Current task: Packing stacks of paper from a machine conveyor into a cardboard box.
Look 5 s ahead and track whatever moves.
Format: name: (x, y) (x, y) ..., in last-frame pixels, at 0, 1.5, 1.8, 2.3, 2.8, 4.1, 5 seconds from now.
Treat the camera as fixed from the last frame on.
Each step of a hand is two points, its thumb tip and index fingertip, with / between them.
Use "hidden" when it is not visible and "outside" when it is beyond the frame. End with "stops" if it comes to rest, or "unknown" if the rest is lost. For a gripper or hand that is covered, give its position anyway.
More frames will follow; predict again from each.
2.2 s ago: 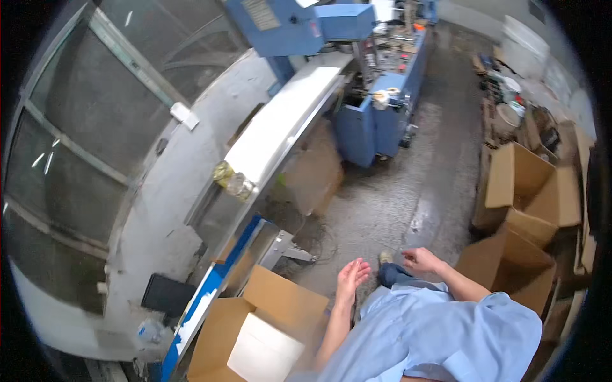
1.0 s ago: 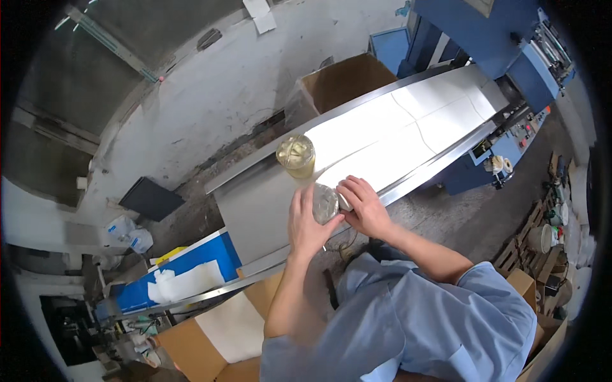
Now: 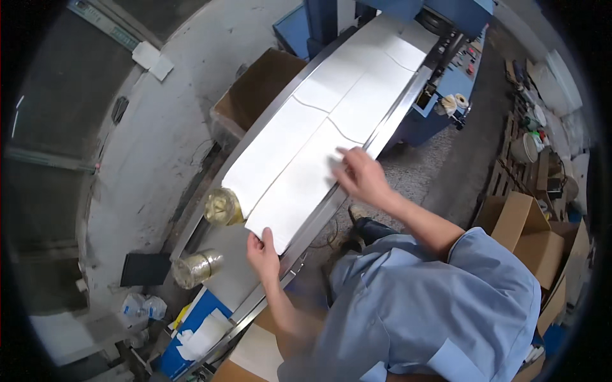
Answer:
stack of white paper: (301, 186) (273, 217) (266, 238) (235, 371) (274, 365) (293, 331) (286, 339)
left hand: (266, 229)/(264, 226) (244, 254)/(240, 256) (246, 274)/(234, 272) outside (291, 370)/(292, 369) (314, 334)/(320, 335) (311, 342)/(320, 343)
right hand: (337, 172)/(340, 150) (297, 195)/(309, 167) (297, 212)/(294, 175) (240, 342)/(211, 316) (255, 353)/(235, 342) (280, 316)/(265, 306) (313, 328)/(296, 324)

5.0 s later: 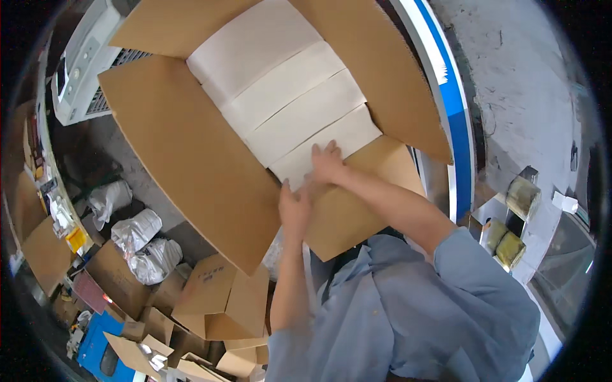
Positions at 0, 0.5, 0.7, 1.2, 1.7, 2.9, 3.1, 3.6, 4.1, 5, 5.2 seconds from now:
stack of white paper: (325, 145) (321, 153) (304, 119) stops
stack of white paper: (465, 317) (465, 317) (465, 317) (465, 317) (465, 317) (464, 316) (464, 317) (466, 315) (469, 309) (474, 296) (475, 294)
left hand: (306, 184)/(284, 183) (304, 221)/(290, 211) (305, 227)/(293, 215) (393, 242)/(393, 220) (468, 280)/(469, 271) (468, 283)/(469, 277) (465, 293)/(468, 287) (463, 297)/(471, 286) (469, 293)/(474, 278) (485, 261)/(475, 253) (482, 259)/(473, 250)
right hand: (310, 175)/(319, 146) (324, 141)/(336, 146) (354, 122)/(369, 116) (406, 251)/(413, 231) (431, 320)/(436, 308) (449, 329)/(449, 327) (451, 326)/(451, 323) (452, 325)/(449, 323) (458, 317)/(454, 315) (469, 305)/(464, 301) (467, 306)/(464, 302)

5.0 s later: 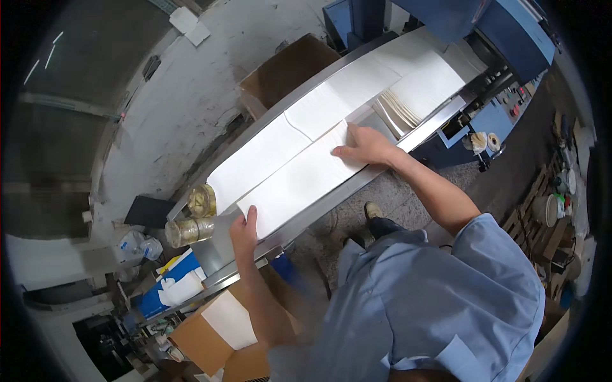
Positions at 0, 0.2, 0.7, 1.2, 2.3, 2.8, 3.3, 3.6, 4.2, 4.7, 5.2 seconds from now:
stack of white paper: (298, 180) (297, 180) (299, 179) (297, 176) (223, 347) (244, 324) (256, 311) (258, 308) (256, 315) stops
left hand: (250, 207)/(249, 228) (253, 208)/(251, 228) (259, 202)/(251, 216) (266, 200)/(262, 203) (240, 354)/(236, 356) (258, 332)/(262, 334) (270, 317)/(277, 320) (275, 315)/(284, 322) (273, 323)/(280, 325) (284, 336)/(286, 333) (270, 312)/(268, 304)
right hand: (335, 151)/(352, 136) (340, 152)/(357, 133) (342, 154)/(351, 134) (330, 162)/(343, 136) (219, 329)/(199, 309) (233, 311)/(221, 299) (247, 296)/(230, 283) (251, 292)/(234, 279) (248, 294)/(235, 287) (251, 295)/(242, 285) (286, 302)/(278, 288)

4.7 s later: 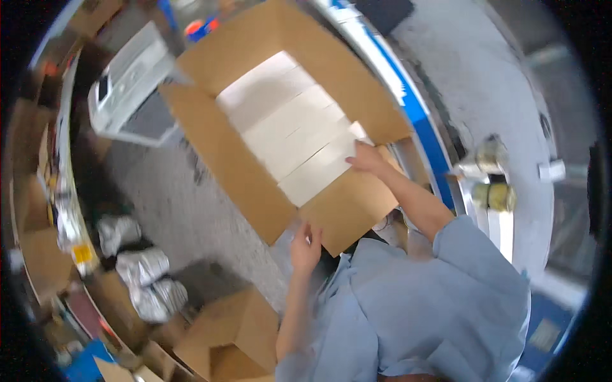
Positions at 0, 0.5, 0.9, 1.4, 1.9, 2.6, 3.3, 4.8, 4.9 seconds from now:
silver-topped tape-wrapped cylindrical weight: (486, 158) (486, 158) (486, 158) (486, 158) (486, 158) (468, 193) (481, 305) stops
stack of white paper: (499, 232) (499, 232) (499, 232) (499, 232) (499, 232) (499, 232) (499, 232) (465, 202) (463, 201)
left hand: (319, 230)/(309, 223) (400, 240)/(396, 227) (479, 287)/(476, 282) (488, 295)/(479, 291) (499, 243)/(501, 228) (465, 194)/(482, 170) (486, 279)/(497, 267) (491, 175)/(482, 174) (491, 173)/(484, 173)
right hand: (348, 162)/(355, 146) (399, 251)/(404, 234) (433, 300)/(439, 287) (468, 310)/(467, 306) (480, 304)/(485, 305) (479, 302)/(483, 302) (491, 314)/(494, 312) (480, 194)/(493, 182) (473, 193)/(485, 181)

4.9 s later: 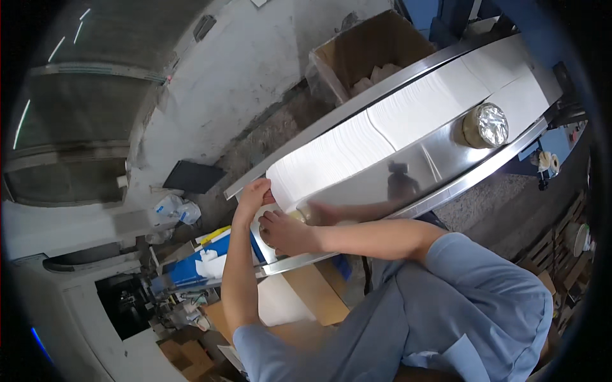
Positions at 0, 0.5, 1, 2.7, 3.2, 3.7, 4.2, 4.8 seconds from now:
yellow tape-wrapped cylindrical weight: (282, 228) (289, 241) stops
stack of white paper: (330, 159) (325, 164) (324, 159) (312, 165) (296, 177) (296, 175) (285, 177) (232, 262)
left hand: (268, 180)/(274, 181) (261, 186)/(267, 191) (258, 185)/(270, 189) (263, 189)/(267, 187) (249, 204)/(253, 202) (252, 201)/(254, 200) (247, 202)/(247, 196) (217, 309)/(213, 305)
right hand: (278, 250)/(265, 233) (276, 243)/(277, 224) (273, 233)/(274, 221) (343, 183)/(357, 156) (327, 181)/(336, 169) (318, 173)/(335, 144) (304, 185)/(316, 147) (236, 268)/(211, 232)

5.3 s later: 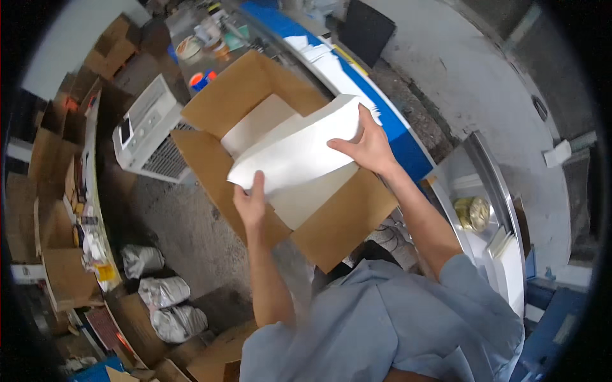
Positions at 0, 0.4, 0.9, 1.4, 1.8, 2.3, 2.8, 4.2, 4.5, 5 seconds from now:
stack of white paper: (296, 149) (283, 159) (295, 169) (295, 167) (295, 163) (294, 168) (297, 167) (331, 174) (331, 174) hidden
left hand: (258, 173)/(250, 168) (266, 177)/(260, 178) (279, 186)/(273, 190) (279, 190)/(260, 194) (293, 190)/(268, 192) (286, 203)/(270, 206) (302, 217)/(289, 213) (496, 236)/(494, 226) (496, 215)/(485, 218) (495, 225)/(488, 224)
right hand: (332, 144)/(360, 105) (307, 144)/(317, 119) (311, 161)/(322, 141) (320, 158)/(328, 138) (313, 171)/(320, 148) (287, 214)/(281, 200) (269, 200)/(263, 190) (401, 270)/(406, 254) (450, 293)/(454, 279) (512, 301)/(514, 301)

